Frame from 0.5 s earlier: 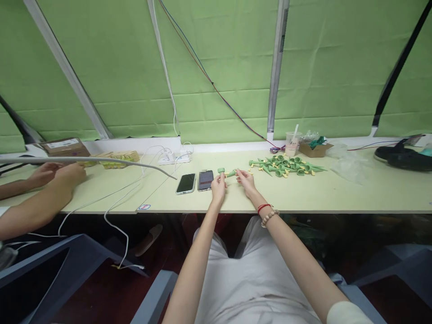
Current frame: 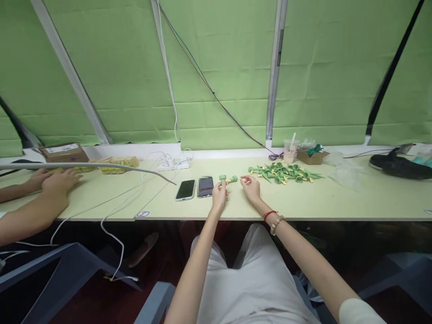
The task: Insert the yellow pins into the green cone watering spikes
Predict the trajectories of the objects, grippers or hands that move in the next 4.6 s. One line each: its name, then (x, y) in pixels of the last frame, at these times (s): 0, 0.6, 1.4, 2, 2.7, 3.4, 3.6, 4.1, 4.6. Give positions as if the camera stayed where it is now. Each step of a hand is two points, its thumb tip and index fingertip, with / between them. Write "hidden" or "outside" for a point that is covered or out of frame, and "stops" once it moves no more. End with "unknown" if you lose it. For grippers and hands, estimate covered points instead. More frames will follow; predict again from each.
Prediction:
green cone watering spike: (223, 179) (226, 179) (232, 179) stops
small yellow pin: hidden (252, 182) (237, 186) (237, 186) (236, 184) (235, 185) (235, 184) (237, 185) (240, 185)
left hand: (225, 180)/(228, 186) (230, 183)/(230, 186) (233, 183)/(236, 187) (235, 184)/(237, 189) (232, 181)/(234, 188) (230, 182)/(234, 181) (231, 182)/(235, 181) (233, 183)/(236, 182) (236, 185)/(238, 191)
right hand: (242, 180)/(241, 179) (253, 184)/(250, 182) (237, 182)/(236, 185) (236, 185)/(239, 188) (236, 184)/(233, 188) (237, 182)/(233, 185) (238, 181)/(235, 184) (239, 181)/(238, 182) (238, 188)/(241, 180)

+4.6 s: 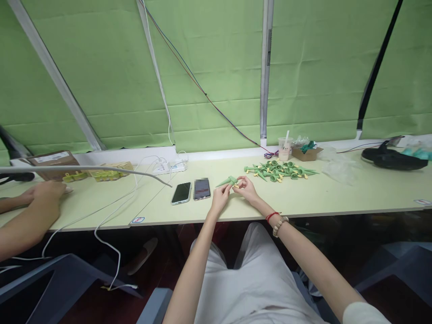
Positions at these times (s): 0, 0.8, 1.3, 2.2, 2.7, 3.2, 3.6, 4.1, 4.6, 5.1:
left hand: (232, 185)/(234, 192) (228, 185)/(232, 183) (227, 185)/(230, 185) (227, 184)/(230, 191) (227, 184)/(230, 187) (226, 183)/(228, 181) (229, 185)/(230, 183) stops
right hand: (234, 189)/(237, 181) (231, 190)/(231, 189) (230, 186)/(235, 187) (231, 186)/(234, 187) (231, 186)/(236, 188) (231, 182)/(229, 188) (229, 187)/(235, 189) (232, 184)/(228, 187) (230, 187)/(234, 188) (232, 189)/(236, 189)

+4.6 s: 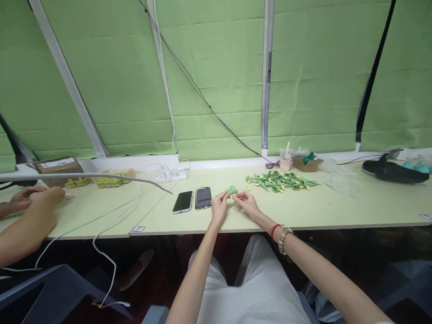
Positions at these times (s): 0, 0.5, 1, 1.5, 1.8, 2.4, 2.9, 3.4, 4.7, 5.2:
green cone watering spike: (231, 191) (234, 191) (233, 189) (234, 191) (234, 190) (236, 192) (234, 189) (227, 188) (228, 186) (222, 186)

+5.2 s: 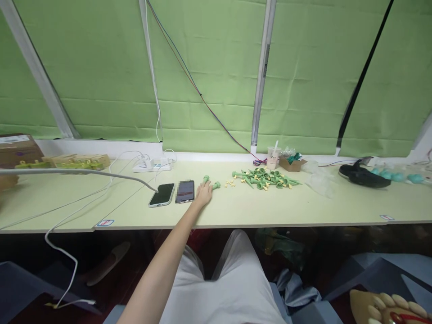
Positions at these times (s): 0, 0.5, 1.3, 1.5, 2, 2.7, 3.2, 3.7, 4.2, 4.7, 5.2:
green cone watering spike: (206, 181) (207, 179) (215, 185) (214, 185) (214, 185) hidden hidden hidden hidden hidden hidden
green cone watering spike: hidden hidden (248, 182) (247, 181) (210, 178) (209, 179) (210, 181) (212, 182) (211, 182) (213, 183) (215, 184)
left hand: (211, 187)/(211, 183) (214, 188)/(215, 185) (209, 190)/(212, 186) (211, 188)/(212, 184) (209, 181)/(211, 181) (210, 184)/(212, 190) (211, 184)/(214, 189) (212, 185)/(214, 191) (212, 186)/(213, 192) (214, 186)/(213, 193) (215, 187)/(216, 194)

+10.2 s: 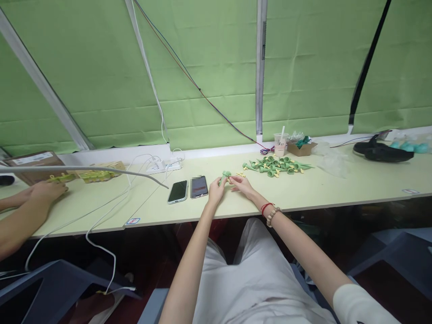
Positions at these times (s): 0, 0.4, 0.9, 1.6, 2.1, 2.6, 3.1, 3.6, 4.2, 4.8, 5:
green cone watering spike: (225, 175) (226, 175) (216, 173) (221, 174) (219, 174) (227, 175) stops
small yellow pin: hidden hidden hidden hidden (237, 178) (228, 179) (230, 180) (233, 178) (227, 179) (230, 181) (231, 183)
left hand: (227, 178)/(228, 183) (227, 178)/(228, 182) (218, 174)/(222, 180) (222, 175)/(224, 181) (221, 175)/(224, 181) (225, 177)/(227, 183) (228, 177)/(227, 185) (227, 178)/(229, 180) (223, 177)/(224, 177) (227, 178)/(229, 180) (228, 179)/(229, 183)
right hand: (228, 180)/(227, 178) (227, 181)/(227, 179) (235, 177)/(236, 175) (235, 174)/(233, 177) (235, 180)/(233, 183) (227, 180)/(225, 181) (229, 179)/(226, 185) (227, 181)/(233, 183) (227, 180)/(228, 180) (227, 182)/(233, 184) (228, 185)/(233, 185)

